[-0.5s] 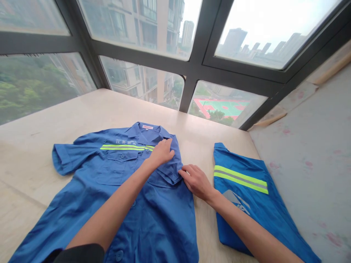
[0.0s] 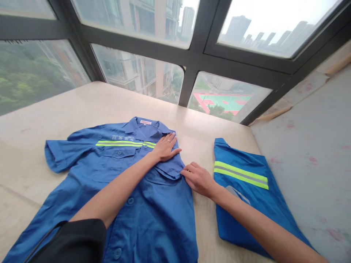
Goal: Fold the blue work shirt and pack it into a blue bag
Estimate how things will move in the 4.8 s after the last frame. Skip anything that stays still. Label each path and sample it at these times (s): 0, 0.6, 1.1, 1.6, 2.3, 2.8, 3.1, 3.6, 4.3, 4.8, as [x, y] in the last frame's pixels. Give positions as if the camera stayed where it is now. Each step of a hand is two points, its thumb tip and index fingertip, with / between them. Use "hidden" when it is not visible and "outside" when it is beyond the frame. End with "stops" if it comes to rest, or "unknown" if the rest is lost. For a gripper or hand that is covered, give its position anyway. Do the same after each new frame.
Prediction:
blue work shirt with reflective stripe: [132, 186] [131, 186] [148, 191] [154, 185] [140, 174] [129, 170] [127, 168] [140, 169] [143, 171] [142, 172]
left hand: [180, 149]/[177, 138] [177, 144]/[176, 136] [167, 142]/[169, 138] [100, 145]/[87, 143] [73, 132]/[76, 137] [86, 139]/[88, 125] [99, 147]/[109, 141] [111, 138]/[110, 140] [108, 151]/[105, 150] [103, 155]/[93, 157]
right hand: [185, 175]/[181, 176] [165, 166]/[173, 148] [180, 161]/[182, 146] [187, 159]/[187, 148] [105, 159]/[102, 155] [95, 128]/[102, 131] [99, 136]/[107, 136] [121, 134]/[124, 124] [105, 130]/[112, 127] [112, 128]/[114, 130]

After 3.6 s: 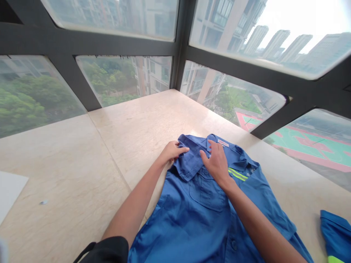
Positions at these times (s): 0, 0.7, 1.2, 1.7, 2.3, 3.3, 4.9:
blue work shirt with reflective stripe: [217, 201] [216, 203] [215, 204] [214, 203] [213, 202] [219, 210] [216, 229]
left hand: [190, 149]/[184, 149] [186, 163]/[181, 159] [186, 167]/[174, 164] [187, 153]/[180, 158] [184, 159]/[177, 156] [187, 158]/[184, 157] [200, 152]/[196, 150]
right hand: [202, 150]/[206, 141] [183, 137]/[185, 135] [186, 137]/[186, 138] [177, 139]/[185, 143] [186, 140]/[189, 142] [201, 166]/[206, 162] [248, 189]/[249, 177]

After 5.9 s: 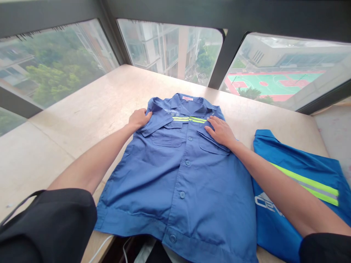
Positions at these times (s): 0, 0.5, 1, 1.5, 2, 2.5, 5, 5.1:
blue work shirt with reflective stripe: [182, 168] [184, 165] [184, 166] [183, 163] [182, 163] [183, 160] [169, 212] [175, 206]
left hand: [152, 113]/[148, 117] [162, 115]/[156, 106] [164, 107]/[160, 98] [165, 103]/[159, 95] [165, 107]/[161, 101] [184, 135]/[178, 128] [34, 230]/[64, 223] [42, 211]/[69, 207]
right hand: [206, 127]/[207, 119] [206, 124]/[207, 117] [206, 124]/[207, 117] [206, 124]/[207, 117] [206, 125]/[206, 116] [206, 125]/[205, 117] outside outside/[297, 242]

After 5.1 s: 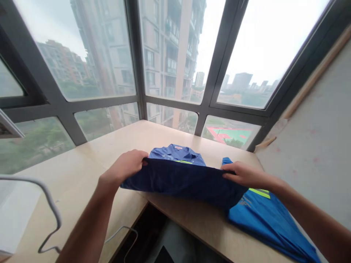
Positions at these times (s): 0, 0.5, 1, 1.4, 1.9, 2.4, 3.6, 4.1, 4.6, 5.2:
blue work shirt with reflective stripe: [180, 175] [181, 174] [181, 166] [179, 173] [180, 167] [180, 169] [180, 173] [181, 175] [176, 177] [177, 178]
left hand: [142, 162]/[145, 166] [148, 158]/[151, 158] [158, 143]/[156, 144] [160, 151]/[154, 154] [160, 146]/[156, 147] [161, 143]/[156, 140] [158, 171]/[149, 165] [144, 192]/[138, 192] unknown
right hand: [221, 176]/[221, 179] [220, 170]/[220, 173] [202, 145]/[203, 147] [196, 154]/[199, 157] [197, 147]/[201, 150] [196, 147]/[197, 145] [186, 176]/[185, 167] [184, 192]/[181, 178] [190, 208]/[185, 191] [174, 197]/[176, 182]

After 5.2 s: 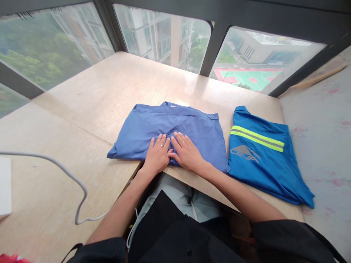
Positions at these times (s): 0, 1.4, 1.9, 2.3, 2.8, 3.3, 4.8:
blue work shirt with reflective stripe: [173, 135] [171, 143] [171, 143] [167, 144] [171, 142] [174, 141] [196, 140]
left hand: [171, 151]/[170, 141] [148, 129]/[142, 120] [118, 162]/[94, 166] [114, 158]/[113, 157] [138, 150]/[141, 139] [141, 154]/[140, 134] [204, 152]/[209, 142]
right hand: [169, 157]/[171, 140] [188, 131]/[189, 120] [170, 135]/[171, 123] [129, 140]/[134, 141] [122, 127]/[134, 117] [140, 107]/[145, 104] [204, 118]/[206, 106]

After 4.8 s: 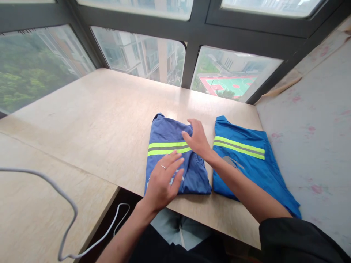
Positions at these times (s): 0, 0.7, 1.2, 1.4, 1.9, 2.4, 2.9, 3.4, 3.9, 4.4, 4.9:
blue work shirt with reflective stripe: [177, 157] [174, 159] [174, 159] [174, 159] [174, 159] [174, 159] [181, 160] [173, 160] [163, 169] [161, 167] [235, 139]
left hand: [181, 174]/[187, 161] [165, 176]/[159, 159] [161, 141]/[158, 131] [172, 138]/[166, 127] [159, 140]/[158, 133] [146, 176]/[147, 170] [172, 178]/[171, 172] [157, 177]/[159, 174] [145, 194]/[145, 184] [151, 189]/[149, 177] [230, 169]/[216, 148]
right hand: [184, 132]/[185, 120] [166, 138]/[167, 126] [166, 152]/[167, 136] [164, 178]/[164, 156] [181, 181]/[182, 162] [189, 192]/[185, 175] [164, 221]/[156, 210] [212, 188]/[191, 172] [188, 151]/[178, 157] [169, 138]/[171, 136] [277, 103]/[277, 98]

